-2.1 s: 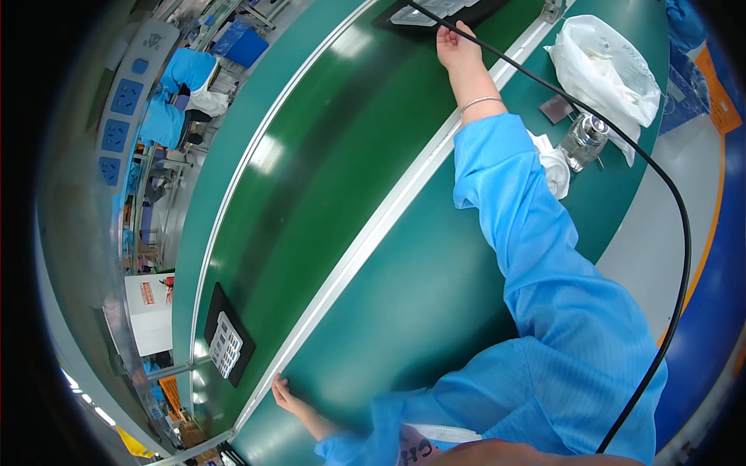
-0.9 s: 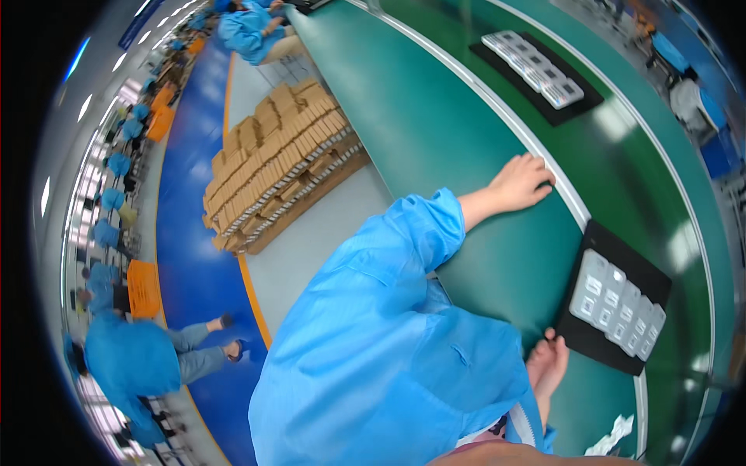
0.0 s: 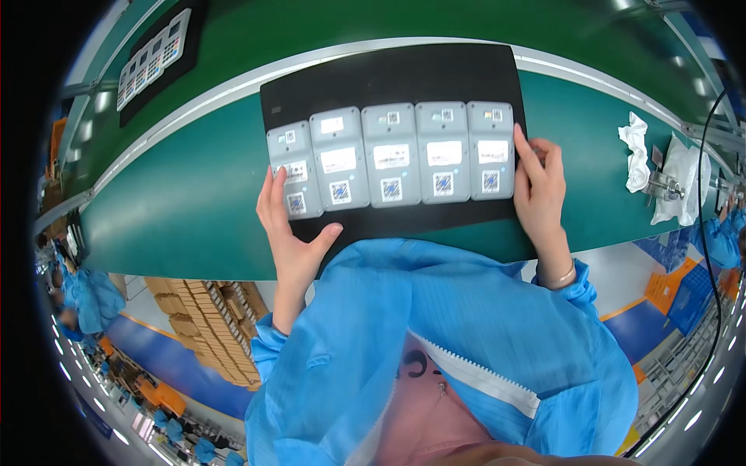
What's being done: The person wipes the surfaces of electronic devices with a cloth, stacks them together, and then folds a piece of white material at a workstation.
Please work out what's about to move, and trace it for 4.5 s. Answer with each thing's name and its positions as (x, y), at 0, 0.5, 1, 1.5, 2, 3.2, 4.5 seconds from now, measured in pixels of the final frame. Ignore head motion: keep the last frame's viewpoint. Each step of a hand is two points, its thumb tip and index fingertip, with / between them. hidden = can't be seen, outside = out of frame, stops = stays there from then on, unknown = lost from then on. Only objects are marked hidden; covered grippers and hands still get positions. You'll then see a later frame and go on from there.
white card terminal with grey back: (294, 170) (294, 172) (294, 172) (294, 172) (294, 172) (324, 164) hidden
white card terminal with grey back: (339, 158) (339, 158) (339, 158) (339, 158) (339, 158) (358, 169) hidden
white card terminal with grey back: (443, 151) (443, 151) (443, 151) (443, 151) (443, 151) (429, 162) hidden
white card terminal with grey back: (491, 150) (494, 161) (494, 161) (494, 161) (494, 161) (458, 165) (408, 153)
left hand: (339, 225)/(279, 169) (382, 243)/(382, 187) (313, 230)/(280, 195) (256, 283)/(272, 204) (243, 270)/(253, 190) (366, 210)/(334, 141) (373, 164)/(364, 111)
right hand: (526, 166)/(517, 132) (456, 233)/(510, 161) (519, 182)/(533, 145) (541, 127)/(533, 112) (538, 122)/(534, 103) (434, 212)/(443, 147) (399, 184)/(419, 122)

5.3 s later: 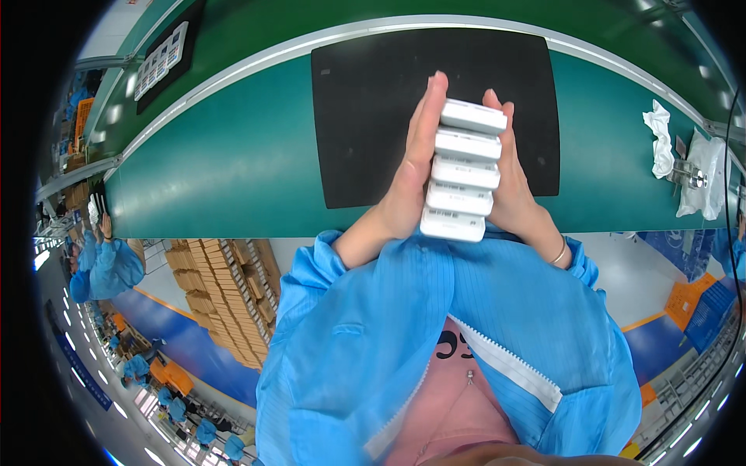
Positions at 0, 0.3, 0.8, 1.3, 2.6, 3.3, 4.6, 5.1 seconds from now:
white card terminal with grey back: (467, 146) (431, 126) (415, 116) (443, 115) (448, 119) (474, 134) (488, 131) (488, 131)
white card terminal with grey back: (459, 199) (430, 181) (412, 157) (449, 163) (406, 103) (386, 121) stops
white card terminal with grey back: (452, 226) (426, 209) (410, 177) (448, 183) (386, 116) (339, 122) stops
white card terminal with grey back: (465, 174) (427, 153) (402, 132) (440, 127) (426, 117) (443, 121) stops
white card terminal with grey back: (473, 116) (436, 99) (420, 94) (445, 97) (469, 132) (532, 113) (537, 137) (528, 134)
left hand: (406, 167)/(437, 86) (349, 145)/(403, 73) (329, 111)/(374, 79) (414, 211)/(368, 71) (411, 183)/(368, 120) (357, 172)/(357, 76) (349, 177)/(316, 132) (348, 170)/(317, 127)
right hand: (443, 185)/(510, 103) (445, 175)/(474, 88) (458, 196)/(467, 80) (453, 197)/(478, 75) (467, 179)/(494, 80) (462, 179)/(467, 81) (562, 147)/(560, 117) (550, 146)/(551, 113)

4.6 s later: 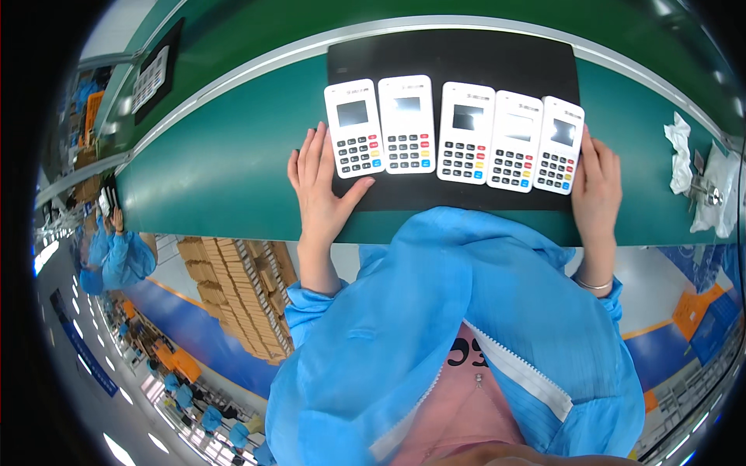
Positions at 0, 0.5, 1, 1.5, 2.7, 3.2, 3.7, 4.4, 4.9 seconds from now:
black foam mat: (452, 121) (452, 121) (454, 123) (312, 110) (235, 14) stops
white card terminal with grey back: (514, 141) (514, 141) (507, 140) (300, 117) outside stops
white card terminal with grey back: (407, 125) (407, 125) (409, 122) (243, 107) outside stops
white card terminal with grey back: (354, 128) (355, 124) (361, 124) (220, 108) (203, 3) stops
white card terminal with grey back: (465, 133) (465, 133) (455, 135) (261, 115) outside stops
white card terminal with grey back: (558, 146) (550, 142) (552, 140) (349, 114) outside stops
left hand: (368, 178)/(335, 133) (367, 171)/(336, 127) (371, 172)/(335, 126) (310, 182)/(261, 165) (221, 61)/(213, 60) (464, 66)/(472, 50) (462, 94)/(469, 79) (371, 11)/(435, 1) (466, 135)/(456, 145)
right hand: (583, 157)/(583, 127) (572, 156)/(574, 123) (572, 159)/(576, 118) (436, 181)/(389, 151) (361, 183)/(339, 165) (367, 196)/(375, 186) (375, 189)/(374, 182) (453, 48)/(451, 115) (443, 93)/(447, 104)

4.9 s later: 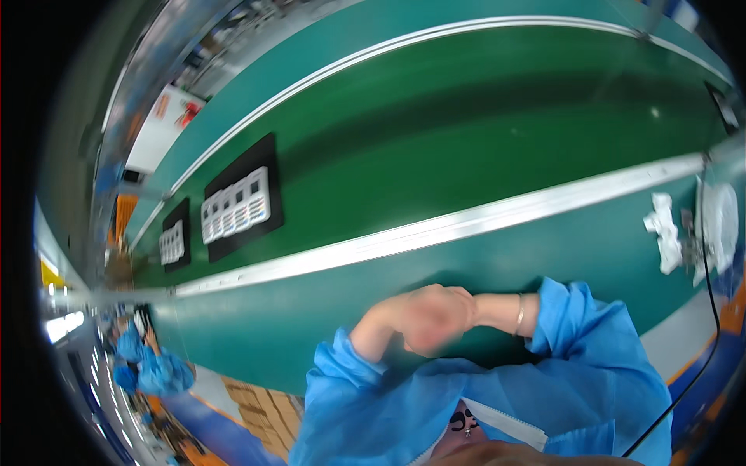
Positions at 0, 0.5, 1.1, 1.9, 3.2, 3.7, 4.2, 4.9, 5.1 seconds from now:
white wiping cloth: (664, 232) (664, 232) (665, 229) (469, 275) (497, 283) (499, 292) (459, 323) (470, 279) (452, 275)
left hand: (442, 328)/(438, 334) (417, 279)/(419, 293) (476, 263)/(485, 246) (439, 251)/(434, 244) (461, 274)/(464, 261) (446, 322)/(443, 316) (422, 270)/(403, 251) (449, 216)/(438, 209) (423, 229)/(419, 212)
right hand: (429, 269)/(432, 284) (389, 274)/(387, 299) (641, 207)/(649, 208) (539, 238)/(538, 233) (543, 257)/(546, 255) (554, 255)/(560, 253) (540, 220)/(534, 192) (493, 191)/(485, 187) (506, 179)/(501, 156)

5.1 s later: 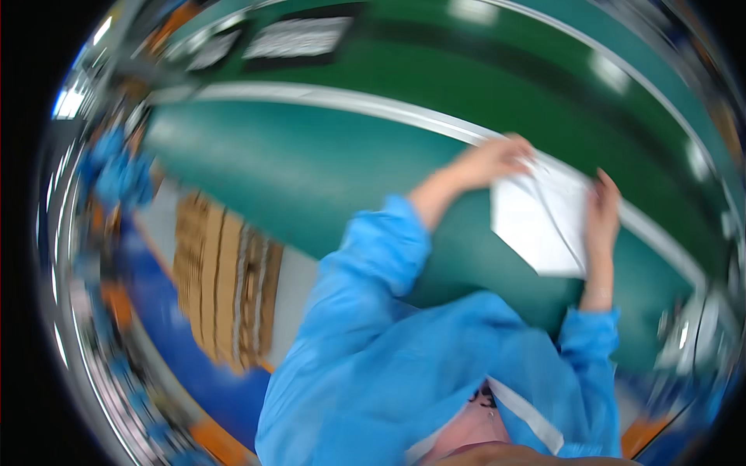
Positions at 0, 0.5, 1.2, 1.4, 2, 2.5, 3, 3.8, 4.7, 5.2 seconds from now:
white wiping cloth: (542, 217) (498, 216) (478, 186) (478, 185) (482, 177) (506, 190) (524, 199) (525, 215) (519, 219) (525, 205)
left hand: (525, 173)/(528, 160) (491, 150)/(496, 144) (478, 129)/(477, 124) (480, 128)/(479, 124) (483, 126)/(481, 119) (489, 136)/(485, 127) (490, 159)/(488, 149) (508, 168)/(500, 156) (509, 150)/(514, 137) (490, 139)/(493, 130)
right hand: (591, 191)/(596, 174) (590, 394)/(586, 393) (558, 276)/(561, 273) (564, 288)/(566, 284) (569, 319)/(570, 314) (574, 325)/(572, 321) (582, 329)/(580, 325) (571, 305)/(572, 300) (573, 200)/(577, 194) (611, 195)/(604, 193)

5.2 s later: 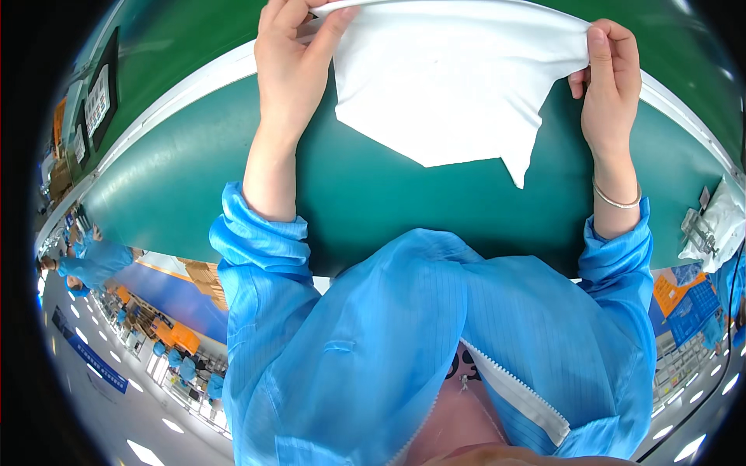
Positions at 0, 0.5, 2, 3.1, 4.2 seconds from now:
white wiping cloth: (449, 79) hidden (457, 136) (498, 91) (443, 92)

